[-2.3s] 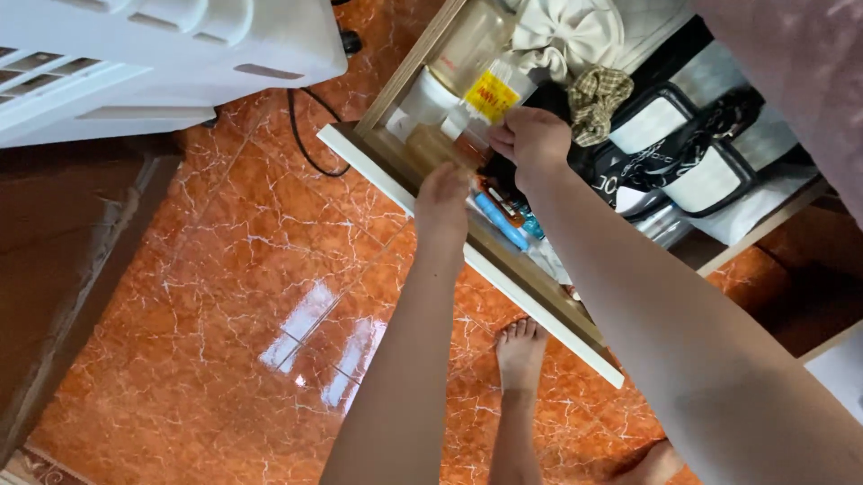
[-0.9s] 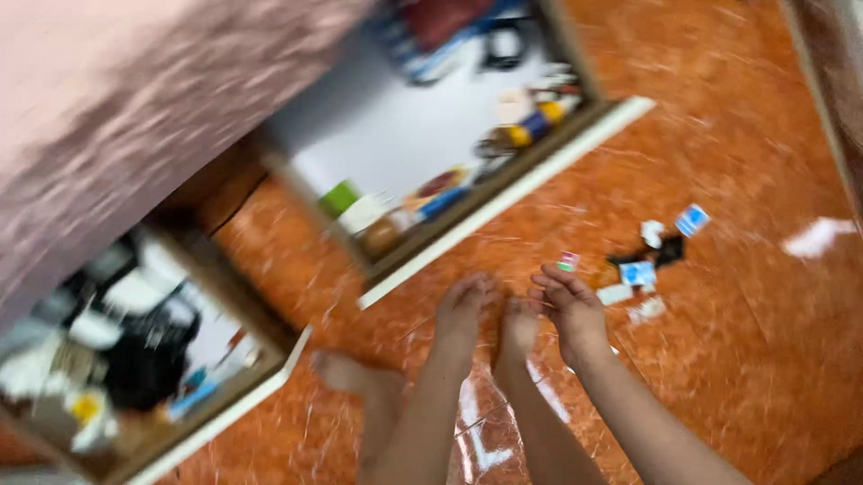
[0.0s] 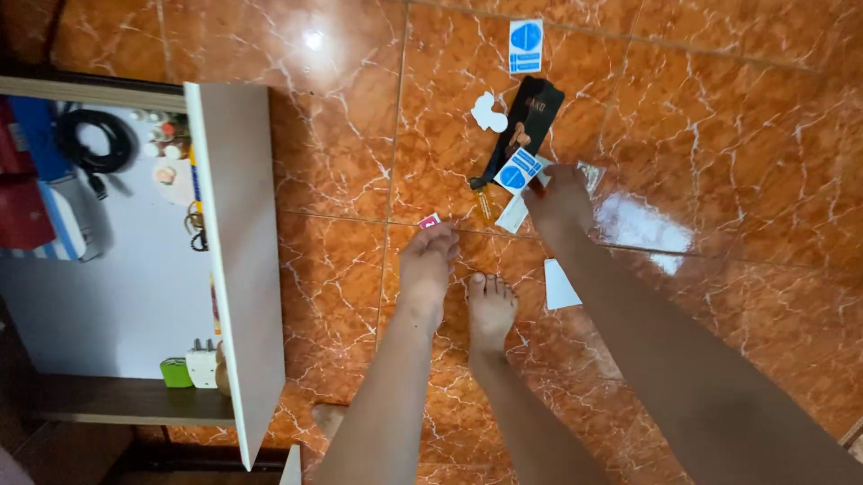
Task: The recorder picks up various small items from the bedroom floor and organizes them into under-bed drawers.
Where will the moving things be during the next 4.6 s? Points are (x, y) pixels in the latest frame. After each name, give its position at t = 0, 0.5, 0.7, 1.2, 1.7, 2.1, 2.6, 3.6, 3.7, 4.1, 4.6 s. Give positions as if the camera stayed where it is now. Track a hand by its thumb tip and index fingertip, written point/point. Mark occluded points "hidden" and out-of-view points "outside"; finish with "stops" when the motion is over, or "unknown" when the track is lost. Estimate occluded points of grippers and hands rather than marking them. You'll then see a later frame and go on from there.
orange hair clip: (537, 187) (515, 251) (421, 300) outside outside outside outside outside stops
left hand: (445, 236)/(452, 229) (457, 271)/(460, 258) (425, 289)/(418, 274) (143, 450)/(176, 415) outside outside outside outside outside outside outside
right hand: (528, 189)/(547, 175) (513, 266)/(503, 263) (439, 314)/(427, 300) (177, 464)/(191, 445) outside outside outside outside outside outside (266, 470)/(245, 455)

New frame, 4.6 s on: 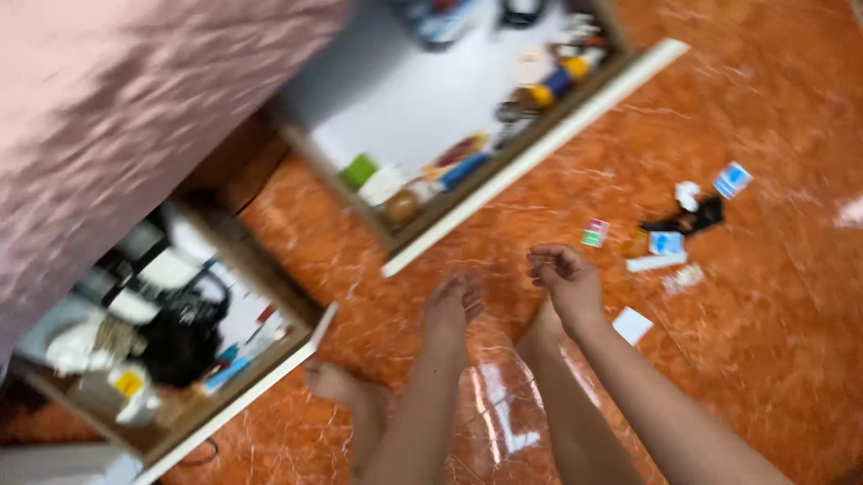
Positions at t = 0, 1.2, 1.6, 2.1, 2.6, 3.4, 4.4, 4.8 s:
small amber vial with black cap: (638, 241) (618, 277) (535, 255) (394, 278) (319, 252) (394, 164) (408, 195) (408, 195)
left hand: (459, 277)/(473, 273) (578, 280)/(578, 278) (529, 262)/(524, 254) (378, 296)/(379, 282) (314, 264)/(319, 253) (370, 214)/(374, 208) (396, 216)/(399, 211) (471, 251)/(476, 247)
right hand: (541, 268)/(536, 253) (603, 284)/(617, 288) (532, 272)/(547, 259) (399, 282)/(396, 278) (333, 260)/(302, 234) (410, 160)/(401, 148) (439, 173)/(431, 159) (563, 277)/(564, 260)

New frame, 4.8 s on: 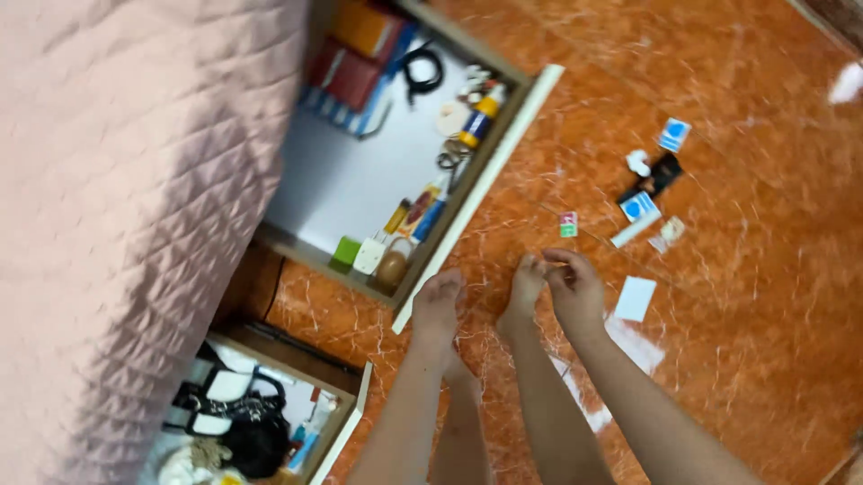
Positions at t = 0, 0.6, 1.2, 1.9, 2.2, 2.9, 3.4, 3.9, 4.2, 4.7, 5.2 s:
small zip bag with bead bracelet: (666, 234) (666, 234) (636, 269) (671, 262) (690, 212) outside hidden hidden hidden hidden hidden
left hand: (454, 280)/(460, 272) (626, 282)/(629, 281) (656, 257)/(657, 258) (782, 234)/(762, 262) (831, 228)/(828, 227) unknown
right hand: (552, 271)/(548, 255) (682, 316)/(686, 313) (675, 263)/(684, 269) (794, 267)/(813, 263) outside unknown

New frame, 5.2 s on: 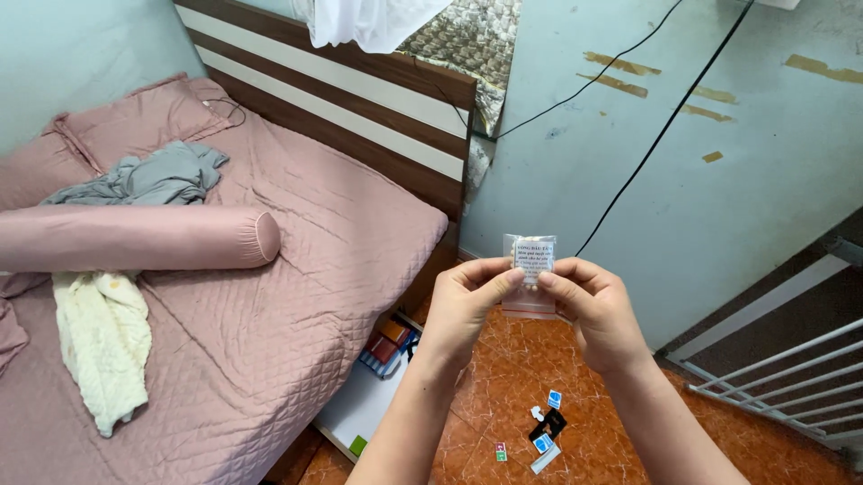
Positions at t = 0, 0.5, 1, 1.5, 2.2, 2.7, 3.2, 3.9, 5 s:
small zip bag with bead bracelet: (530, 275) (503, 271) (493, 268) (462, 241) (447, 224) (450, 223) (452, 225) (449, 226) (435, 234)
left hand: (517, 275)/(520, 264) (491, 271)/(495, 262) (479, 272)/(484, 263) (451, 244)/(461, 240) (437, 229)/(450, 225) (442, 229)/(454, 226) (443, 228)/(456, 227) (441, 230)/(454, 228) (427, 240)/(440, 237)
right hand: (552, 277)/(543, 273) (530, 271)/(518, 270) (522, 269)/(509, 267) (497, 247)/(486, 244) (485, 235)/(475, 233) (486, 234)/(477, 233) (488, 235)/(479, 233) (484, 236)/(475, 234) (466, 247)/(461, 245)

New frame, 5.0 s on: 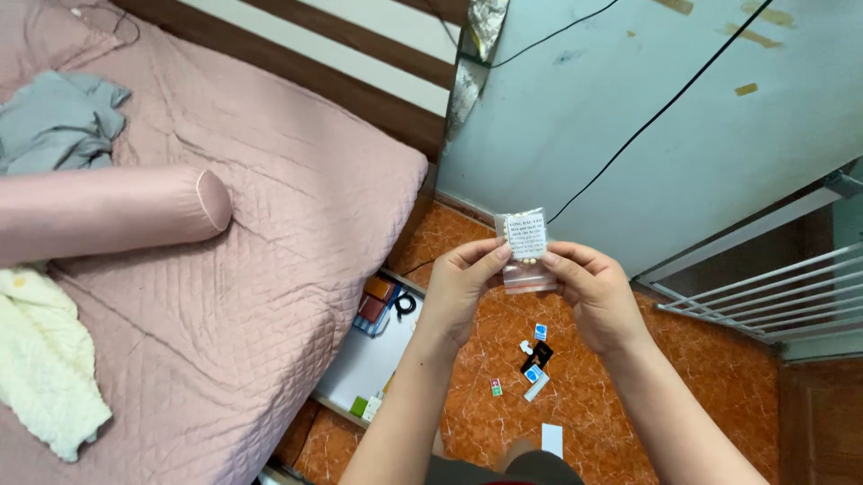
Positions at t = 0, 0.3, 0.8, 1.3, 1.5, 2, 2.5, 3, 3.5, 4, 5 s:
small zip bag with bead bracelet: (525, 249) (512, 254) (495, 255) (442, 294) (445, 339) (426, 324) (397, 328) (395, 332) (396, 348) stops
folded white paper receipt: (552, 441) (552, 441) (552, 441) (552, 441) (552, 441) (552, 441) (552, 441) (552, 441) (552, 441) (552, 441) (517, 422)
left hand: (504, 251)/(513, 240) (484, 255)/(492, 244) (474, 259)/(478, 249) (426, 275)/(436, 272) (425, 317)/(427, 315) (405, 341)/(405, 339) (395, 342)/(395, 338) (396, 340)/(397, 338) (412, 339)/(416, 337) (505, 371)/(507, 374) (539, 390)/(534, 387)
right hand: (554, 256)/(538, 247) (534, 258)/(521, 253) (511, 254)/(504, 247) (464, 265)/(460, 255) (448, 306)/(439, 301) (430, 307)/(422, 308) (396, 314)/(393, 316) (392, 318)/(390, 318) (432, 320)/(424, 316) (530, 401)/(530, 398) (556, 402)/(553, 404)

